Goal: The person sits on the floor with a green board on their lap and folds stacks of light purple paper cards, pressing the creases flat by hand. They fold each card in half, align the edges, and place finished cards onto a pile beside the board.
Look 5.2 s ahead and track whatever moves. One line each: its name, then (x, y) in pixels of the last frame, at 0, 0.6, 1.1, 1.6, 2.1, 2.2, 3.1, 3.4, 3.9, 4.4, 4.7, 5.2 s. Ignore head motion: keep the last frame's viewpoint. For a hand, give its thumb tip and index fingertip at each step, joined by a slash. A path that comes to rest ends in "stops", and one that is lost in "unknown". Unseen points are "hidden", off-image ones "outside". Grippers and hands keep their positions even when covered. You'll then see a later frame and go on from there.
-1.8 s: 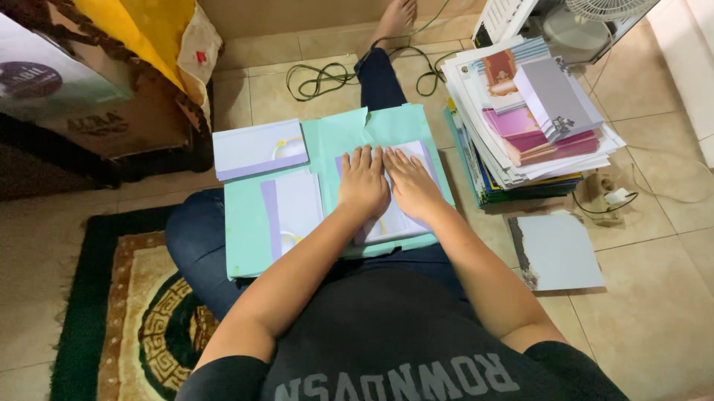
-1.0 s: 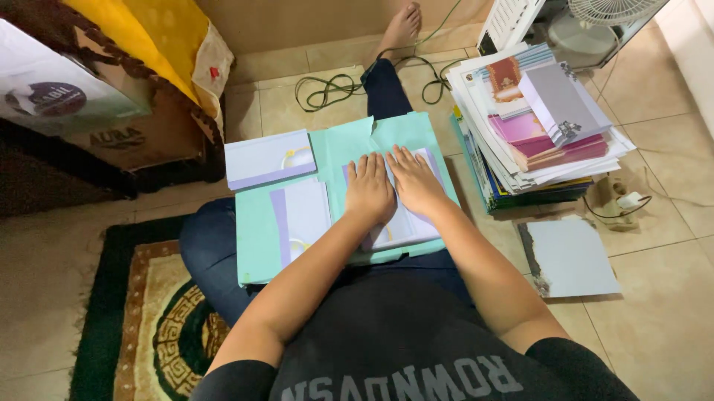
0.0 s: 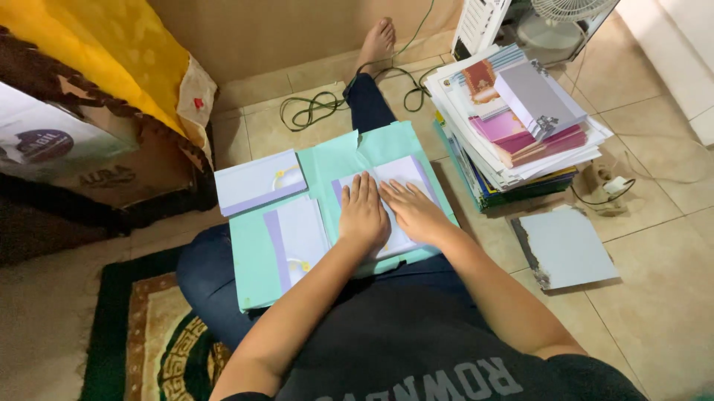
light purple card: (375, 212) (375, 212) (373, 213) (336, 247) (298, 248) (298, 248) (292, 249) stops
light purple card: hidden hidden hidden (390, 210) (390, 210) (390, 210) (390, 210) (391, 208) (386, 208) (374, 216) stops
left hand: (379, 203)/(372, 180) (383, 206)/(372, 182) (401, 224)/(396, 196) (342, 278)/(358, 252) (339, 289)/(327, 256) (338, 285)/(331, 255) (391, 216)/(375, 193) (395, 220)/(385, 196) (382, 200)/(385, 191) (376, 213)/(350, 179) (390, 201)/(387, 173) (381, 196)/(376, 173)
right hand: (398, 212)/(378, 190) (385, 188)/(370, 167) (412, 219)/(399, 204) (409, 223)/(398, 209) (410, 221)/(399, 208) (410, 222)/(399, 209) (410, 220)/(404, 205) (420, 218)/(435, 194) (405, 224)/(390, 209) (403, 231)/(390, 205) (409, 236)/(394, 211) (399, 213)/(386, 188)

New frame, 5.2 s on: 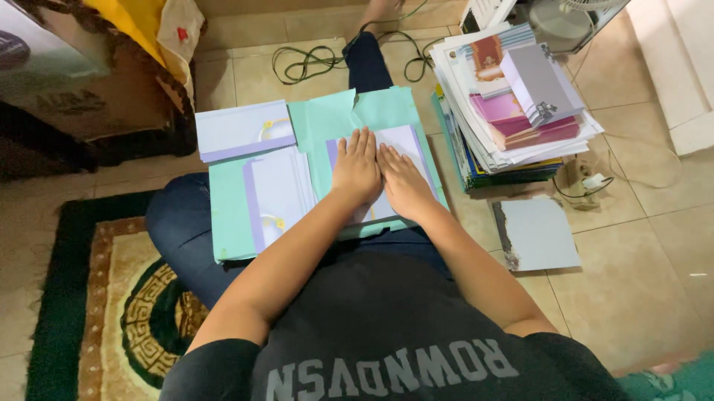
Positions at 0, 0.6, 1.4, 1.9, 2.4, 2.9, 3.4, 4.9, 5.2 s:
right hand: (388, 180)/(378, 153) (378, 161)/(372, 136) (381, 160)/(375, 136) (385, 167)/(376, 142) (391, 195)/(385, 170) (388, 187)/(381, 161) (384, 163)/(368, 138) (379, 158)/(369, 134) (385, 180)/(373, 155)

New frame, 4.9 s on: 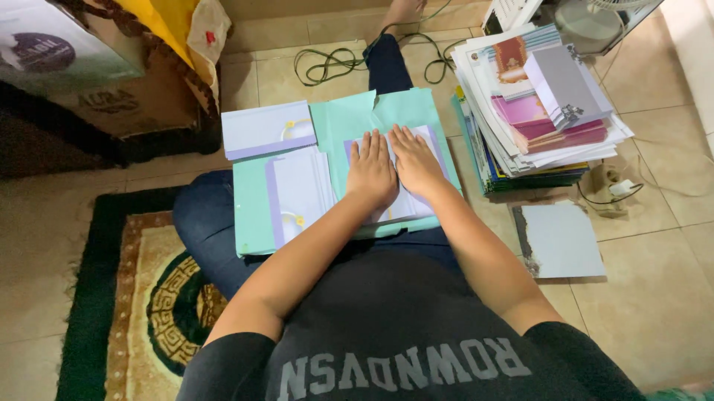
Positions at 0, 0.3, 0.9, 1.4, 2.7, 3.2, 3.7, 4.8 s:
light purple card: (384, 177) (382, 176) (383, 177) (384, 178) (282, 203) (273, 196) stops
left hand: (389, 163)/(383, 138) (389, 162)/(381, 138) (388, 162)/(379, 138) (390, 167)/(381, 141) (317, 228)/(321, 204) (316, 270)/(327, 246) (255, 201)/(255, 206) (230, 164)/(230, 156)
right hand: (399, 158)/(389, 134) (404, 180)/(392, 155) (402, 170)/(390, 144) (401, 162)/(388, 137) (398, 148)/(387, 132) (397, 151)/(387, 135) (431, 142)/(449, 127) (466, 132)/(468, 133)

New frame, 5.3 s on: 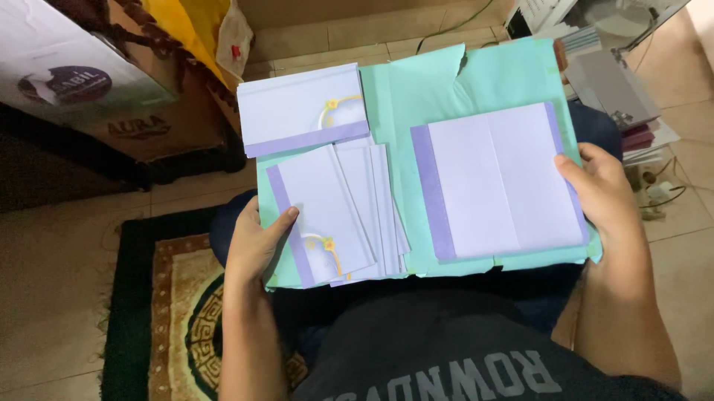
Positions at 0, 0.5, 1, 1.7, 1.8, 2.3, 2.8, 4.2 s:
green board: (422, 167) (422, 167) (422, 167) (422, 167) (422, 167) (422, 167) (422, 167) (376, 57)
left hand: (295, 210)/(288, 198) (266, 196)/(261, 189) (298, 166)/(284, 159) (315, 187)/(299, 176) (304, 202)/(288, 207) (255, 268)/(241, 253) (250, 241)/(246, 224) (275, 78)/(264, 81)
right hand: (559, 158)/(558, 164) (539, 145)/(535, 147) (533, 123)/(527, 123) (578, 87)/(573, 96) (581, 93)/(572, 97) (515, 172)/(515, 173) (536, 167)/(530, 166) (487, 38)/(491, 46)

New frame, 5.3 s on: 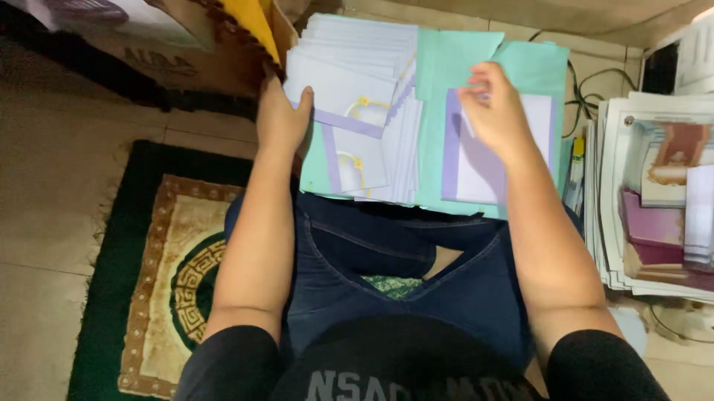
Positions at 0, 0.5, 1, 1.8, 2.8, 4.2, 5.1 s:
stack of folded purple cards: (348, 80) (337, 83) (331, 83) (438, 132) (367, 203) (369, 125) (371, 123)
loose pile of folded purple cards: (377, 154) (377, 154) (377, 154) (370, 165) (360, 185) hidden hidden
left hand: (307, 88)/(279, 73) (311, 93)/(297, 89) (304, 88)/(281, 74) (353, 154)/(319, 101) (364, 185)/(349, 126) (338, 135)/(332, 118) (342, 127)/(335, 109)
right hand: (462, 90)/(470, 73) (360, 64)/(396, 44) (342, 89)/(358, 45) (460, 131)/(454, 124) (381, 194)/(381, 184) (365, 133)/(356, 119) (412, 138)/(418, 117)

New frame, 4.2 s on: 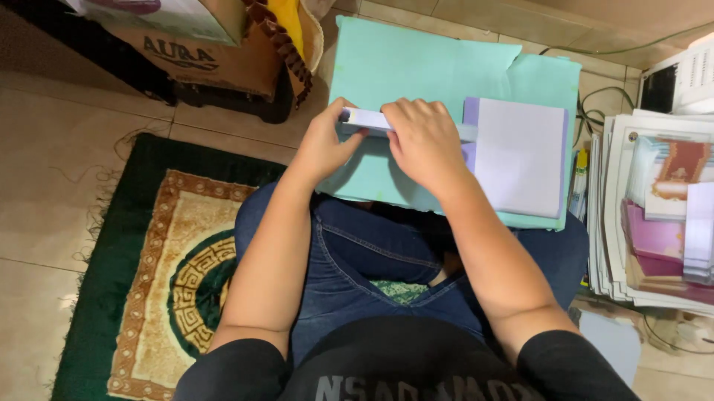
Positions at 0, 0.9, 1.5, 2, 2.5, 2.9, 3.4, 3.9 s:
stack of folded purple cards: (404, 126) (404, 124) (397, 125) (402, 124) (399, 127) (400, 111) (392, 68) (384, 69)
left hand: (365, 136)/(360, 118) (372, 127)/(368, 109) (367, 131)/(363, 114) (364, 119)/(364, 108) (366, 120)/(365, 110) (353, 110)/(348, 93) (352, 57)/(329, 38) (337, 68)/(330, 74)
right hand: (393, 135)/(387, 120) (439, 142)/(447, 122) (400, 141)/(410, 92) (368, 120)/(371, 111) (450, 137)/(455, 114) (449, 121)/(452, 110) (448, 64)/(457, 53) (602, 177)/(575, 173)

